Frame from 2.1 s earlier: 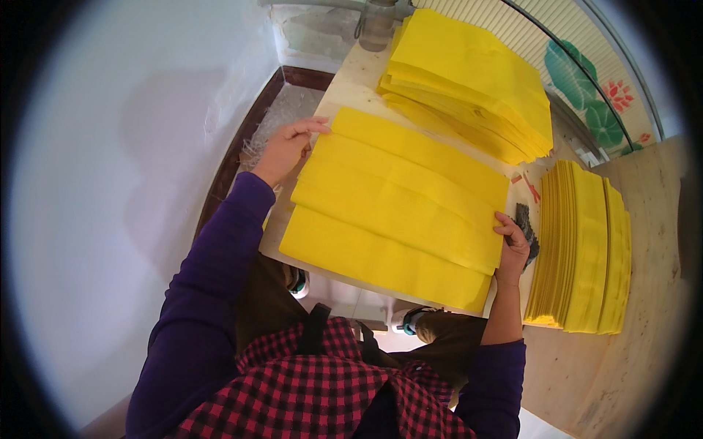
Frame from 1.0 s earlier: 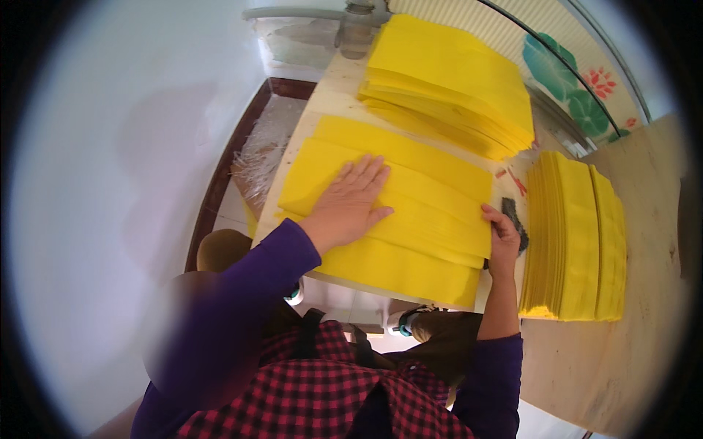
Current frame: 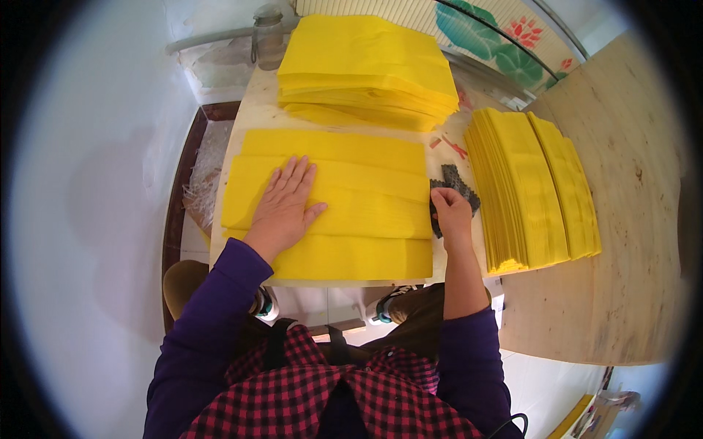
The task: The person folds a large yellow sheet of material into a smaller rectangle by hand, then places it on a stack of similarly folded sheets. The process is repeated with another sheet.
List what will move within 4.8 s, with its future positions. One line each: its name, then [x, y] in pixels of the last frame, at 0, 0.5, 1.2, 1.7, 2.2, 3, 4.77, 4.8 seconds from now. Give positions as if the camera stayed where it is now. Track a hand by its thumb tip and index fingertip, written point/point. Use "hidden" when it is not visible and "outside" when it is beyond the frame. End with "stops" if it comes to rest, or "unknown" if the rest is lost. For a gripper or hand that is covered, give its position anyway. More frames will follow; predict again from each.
left hand: [321, 204]/[310, 165] [320, 205]/[309, 165] [321, 205]/[309, 167] [319, 205]/[308, 169] [320, 202]/[307, 170] [374, 195]/[353, 163] [281, 178]/[269, 163] [281, 179]/[270, 164]
right hand: [433, 191]/[432, 193] [428, 182]/[428, 190] [432, 177]/[431, 182] [313, 193]/[337, 162] [374, 193]/[404, 169] [382, 191]/[404, 168] [314, 188]/[335, 155] [307, 188]/[329, 154]

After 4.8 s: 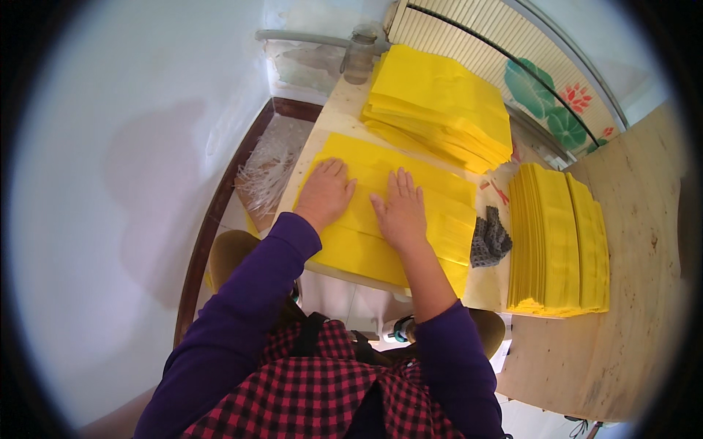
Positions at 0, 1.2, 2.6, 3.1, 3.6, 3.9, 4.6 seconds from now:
folded yellow sheet bundle: [380, 209] [380, 209] [381, 209] [404, 200] [429, 226] [439, 266] [538, 260]
left hand: [352, 183]/[344, 167] [425, 222]/[417, 192] [299, 175]/[287, 156] [285, 200]/[297, 185] [288, 223]/[374, 199] [396, 224]/[423, 217] [534, 197]/[543, 200]
right hand: [374, 197]/[397, 173] [436, 216]/[461, 206] [422, 197]/[429, 189] [455, 197]/[456, 183] [496, 275]/[498, 268] [477, 291]/[478, 287] [533, 346]/[534, 340]

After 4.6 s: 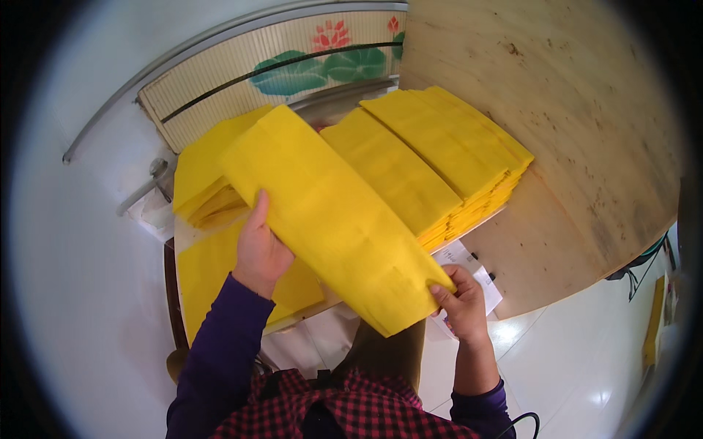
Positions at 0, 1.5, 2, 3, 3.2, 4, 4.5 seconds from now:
folded yellow sheet bundle: [335, 219] [391, 176] [388, 166] stops
dark gray cloth: [333, 229] [333, 229] [333, 229] [333, 229] [333, 229] [331, 223] [335, 211]
left hand: [260, 191]/[287, 175] [342, 121]/[340, 121] [326, 135]/[338, 137] [279, 159]/[289, 160] [228, 217]/[234, 206] [176, 328]/[179, 313] [179, 327]/[180, 310]
right hand: [430, 287]/[431, 278] [456, 207]/[453, 201] [469, 219]/[487, 198] [458, 262]/[457, 254] [445, 284]/[439, 285] [339, 223]/[350, 227] [339, 221]/[343, 210]

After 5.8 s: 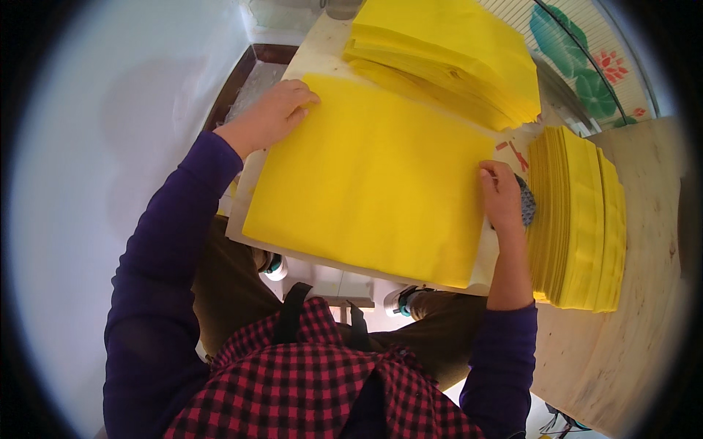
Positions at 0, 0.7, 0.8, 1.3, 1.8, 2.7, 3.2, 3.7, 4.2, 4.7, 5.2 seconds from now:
left hand: [300, 108]/[308, 103] [285, 132]/[294, 129] [285, 145]/[295, 141] [282, 152]/[293, 149] [272, 162]/[287, 155] [268, 162]/[282, 153] [272, 162]/[285, 153] [270, 160]/[284, 152] [260, 162]/[282, 160] [258, 185]/[273, 167] [260, 187]/[269, 169]
right hand: [485, 169]/[485, 163] [481, 205]/[481, 193] [471, 208]/[470, 197] [468, 213]/[469, 200] [468, 217]/[467, 204] [479, 215]/[480, 203] [483, 212]/[485, 200] [480, 220]/[483, 209] [468, 229]/[469, 214] [484, 239]/[488, 223] [472, 246]/[475, 234]

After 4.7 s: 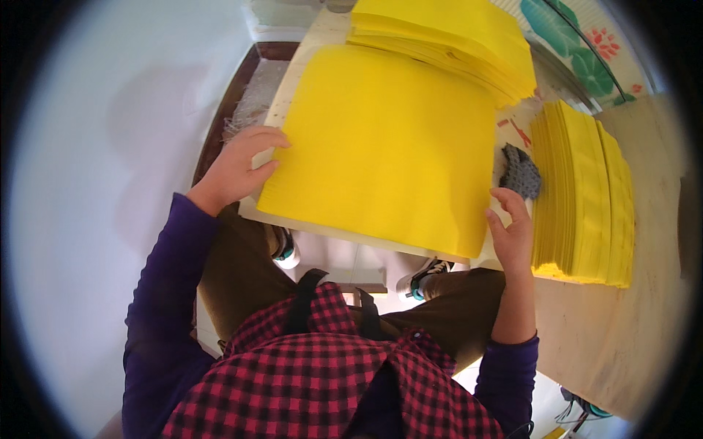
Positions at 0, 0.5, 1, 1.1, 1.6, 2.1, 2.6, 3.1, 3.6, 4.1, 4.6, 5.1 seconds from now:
left hand: [268, 164]/[283, 145] [271, 166]/[279, 148] [272, 161]/[275, 152] [271, 161]/[274, 153] [270, 168]/[273, 163] [271, 173]/[274, 165] [268, 172]/[272, 157] [273, 145]/[282, 126] [273, 147]/[279, 126] [272, 138]/[278, 122] [274, 137]/[282, 124] [270, 143]/[276, 116]
right hand: [491, 211]/[494, 194] [480, 219]/[483, 206] [483, 213]/[484, 209] [483, 212]/[485, 209] [482, 218]/[485, 214] [486, 215]/[489, 209] [497, 203]/[492, 196] [496, 208]/[490, 190] [490, 216]/[489, 196] [499, 198]/[499, 183] [492, 199]/[491, 184] [502, 207]/[493, 193]

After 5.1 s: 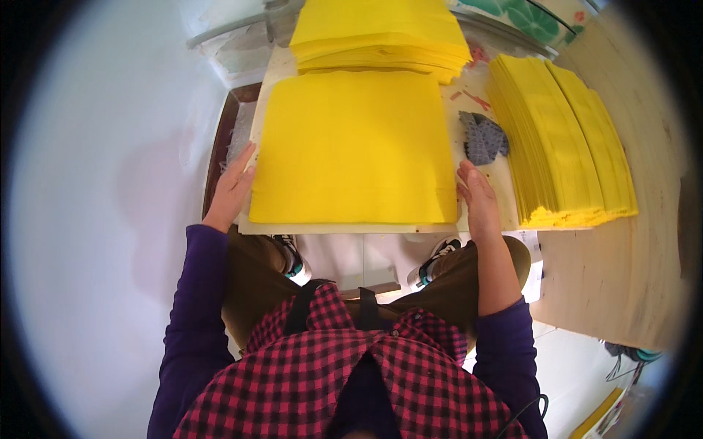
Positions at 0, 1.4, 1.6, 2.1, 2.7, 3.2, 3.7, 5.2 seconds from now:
batch of flat yellow sheets: [356, 147] [373, 144] stops
left hand: [253, 168]/[253, 146] [421, 214]/[428, 176] [421, 220]/[429, 177] [418, 205]/[427, 178] [416, 199]/[421, 179] [415, 197]/[420, 175] [419, 201]/[427, 178] [427, 216]/[431, 175]
right hand: [470, 170]/[463, 162] [441, 217]/[446, 181] [440, 212]/[445, 180] [439, 195]/[448, 172] [469, 153]/[474, 153] [465, 186]/[467, 172] [437, 208]/[447, 186] [447, 196]/[447, 182]

